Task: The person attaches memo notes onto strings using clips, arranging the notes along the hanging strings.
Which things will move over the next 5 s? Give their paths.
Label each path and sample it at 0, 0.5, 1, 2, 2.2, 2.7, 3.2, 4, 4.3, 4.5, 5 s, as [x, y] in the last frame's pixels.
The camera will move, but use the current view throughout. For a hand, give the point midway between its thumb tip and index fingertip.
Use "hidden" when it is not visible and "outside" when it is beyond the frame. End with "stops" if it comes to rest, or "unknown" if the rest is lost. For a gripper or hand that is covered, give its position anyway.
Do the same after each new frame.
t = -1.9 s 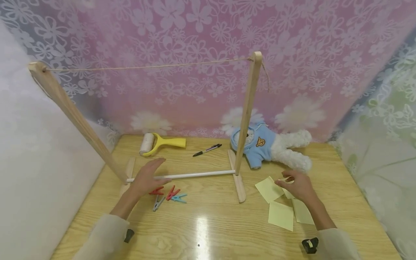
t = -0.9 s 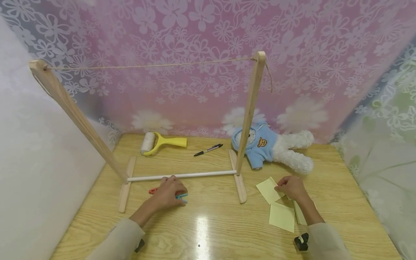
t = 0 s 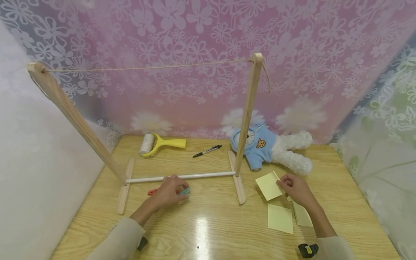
light blue clothespin: [185, 192] [188, 183] [191, 158] [216, 70] [221, 55] [220, 50] [216, 61] [216, 63] stops
yellow memo note: [270, 186] [266, 177] [245, 171] [209, 123] [211, 109] [213, 93] [216, 89] stops
left hand: [194, 194] [195, 183] [197, 158] [221, 67] [225, 49] [226, 41] [220, 53] stops
right hand: [282, 182] [279, 178] [258, 178] [224, 128] [224, 118] [224, 102] [228, 98] [228, 99] [229, 99] [229, 101] [224, 109]

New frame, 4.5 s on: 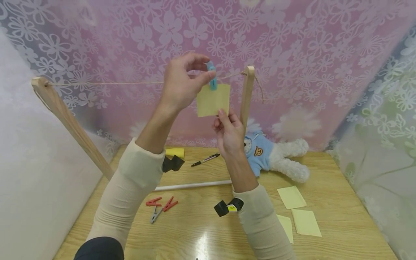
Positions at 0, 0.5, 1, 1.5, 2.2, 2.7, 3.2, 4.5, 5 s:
red clothespin: [170, 204] [170, 204] [170, 204] [170, 204] [170, 204] [173, 201] [173, 197] [177, 157] [183, 126]
yellow memo note: [292, 197] [292, 197] [292, 197] [292, 197] [292, 197] [289, 195] [287, 194] [222, 177] [197, 155]
left hand: [217, 68] [217, 66] [194, 84] [188, 157] [182, 198] [181, 202] [181, 198] [184, 153] [190, 123]
right hand: [224, 109] [220, 118] [241, 150] [276, 176] [301, 193] [302, 200] [301, 196] [233, 183] [210, 163]

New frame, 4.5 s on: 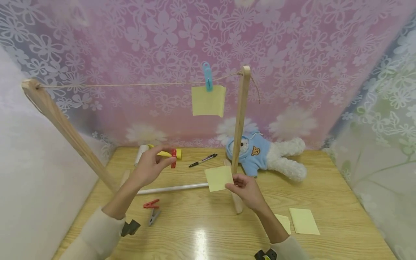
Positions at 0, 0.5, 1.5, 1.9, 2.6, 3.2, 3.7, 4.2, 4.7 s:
red clothespin: [174, 159] [180, 127] [166, 72] [166, 70] [169, 85] stops
yellow memo note: [219, 178] [195, 157] [170, 112] [169, 113] [174, 108] stops
left hand: [180, 154] [186, 124] [169, 63] [167, 63] [172, 77] [172, 76] [170, 76] [153, 97] [170, 165]
right hand: [231, 183] [207, 163] [188, 121] [185, 120] [188, 118] [188, 119] [190, 124] [208, 153] [256, 186]

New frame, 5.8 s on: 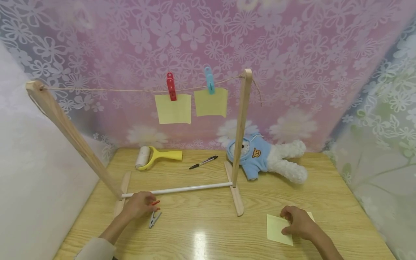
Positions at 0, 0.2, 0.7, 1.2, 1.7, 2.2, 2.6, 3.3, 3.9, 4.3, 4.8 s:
red clothespin: [154, 205] [155, 204] [155, 201] [156, 191] [152, 171] [140, 147] [127, 119] [117, 82] [119, 77] [122, 85] [124, 89]
yellow memo note: [279, 229] [279, 229] [279, 224] [258, 208] [227, 185] [195, 161] [165, 150] [141, 129] [133, 115] stops
left hand: [162, 204] [164, 204] [165, 204] [163, 190] [159, 170] [145, 145] [130, 121] [119, 78] [119, 70] [124, 78] [127, 82]
right hand: [285, 225] [285, 225] [285, 221] [267, 211] [237, 192] [205, 169] [178, 157] [155, 140] [146, 127] stops

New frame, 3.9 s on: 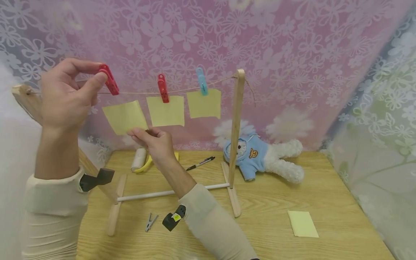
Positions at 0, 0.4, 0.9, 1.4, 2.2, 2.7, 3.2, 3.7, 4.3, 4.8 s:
red clothespin: [109, 79] [113, 87] [116, 91] [120, 94] stops
left hand: [108, 72] [114, 80] [116, 84] [122, 87] [124, 86] [107, 87] [145, 158] [161, 199] [160, 216] [159, 218]
right hand: [139, 130] [140, 129] [139, 128] [140, 129] [148, 132] [161, 150] [215, 180] [275, 194] [308, 215] [309, 228]

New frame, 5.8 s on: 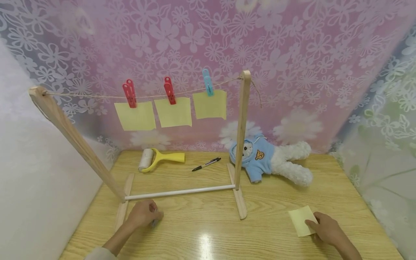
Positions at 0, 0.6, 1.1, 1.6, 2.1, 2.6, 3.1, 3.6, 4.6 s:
gray clothespin: [156, 220] [155, 207] [149, 192] [135, 174] [104, 143] [77, 111] [69, 85] [76, 84] [79, 91]
yellow memo note: [303, 221] [267, 205] [239, 192] [206, 179] [159, 168] [119, 157] [96, 137] [94, 128] [99, 120]
left hand: [164, 212] [165, 198] [159, 184] [144, 167] [112, 140] [82, 108] [74, 82] [81, 81] [88, 88]
right hand: [310, 222] [277, 209] [247, 197] [214, 185] [171, 175] [139, 167] [115, 149] [111, 140] [112, 134]

